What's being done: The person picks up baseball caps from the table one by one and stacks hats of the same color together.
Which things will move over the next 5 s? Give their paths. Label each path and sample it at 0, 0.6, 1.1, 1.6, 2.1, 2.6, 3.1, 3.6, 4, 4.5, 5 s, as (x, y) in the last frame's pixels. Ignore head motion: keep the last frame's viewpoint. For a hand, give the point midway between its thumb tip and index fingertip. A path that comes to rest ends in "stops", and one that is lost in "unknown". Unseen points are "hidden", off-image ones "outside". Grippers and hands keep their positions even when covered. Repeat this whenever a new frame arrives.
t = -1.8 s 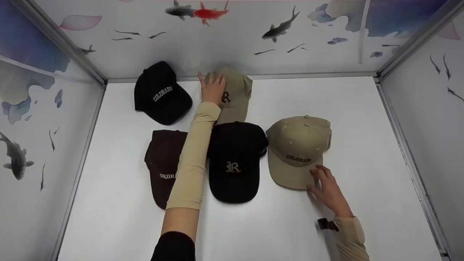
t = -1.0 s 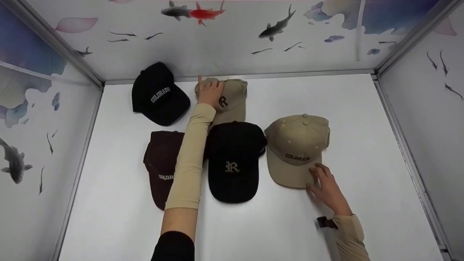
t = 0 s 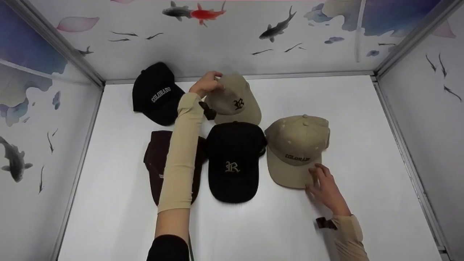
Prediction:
beige cap with black R logo: (235, 100) (237, 102) (239, 100) (258, 98) (283, 134) (301, 171) (301, 162) (298, 158) (298, 157) (297, 161) (297, 161)
left hand: (228, 85) (240, 84) (248, 80) (265, 71) (291, 113) (308, 154) (319, 138) (312, 130) (310, 124) (262, 96) (190, 92)
right hand: (311, 178) (311, 178) (310, 178) (320, 173) (339, 170) (348, 170) (338, 174) (325, 177) (322, 178) (324, 174) (285, 184)

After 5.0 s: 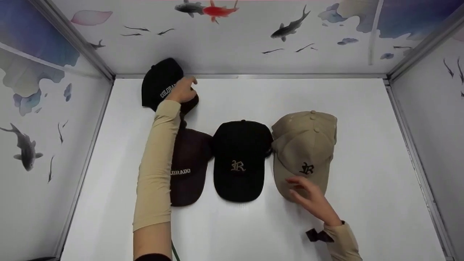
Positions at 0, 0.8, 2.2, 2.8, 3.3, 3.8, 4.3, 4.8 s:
black COLORADO cap: (166, 88) (166, 88) (184, 102) (184, 101) (185, 95) (203, 107) (225, 153) (240, 175)
left hand: (199, 89) (173, 89) (173, 86) (176, 80) (192, 80) (198, 89) (232, 131) (254, 153)
right hand: (291, 186) (259, 196) (272, 185) (304, 161) (316, 148) (315, 150) (323, 137) (323, 142)

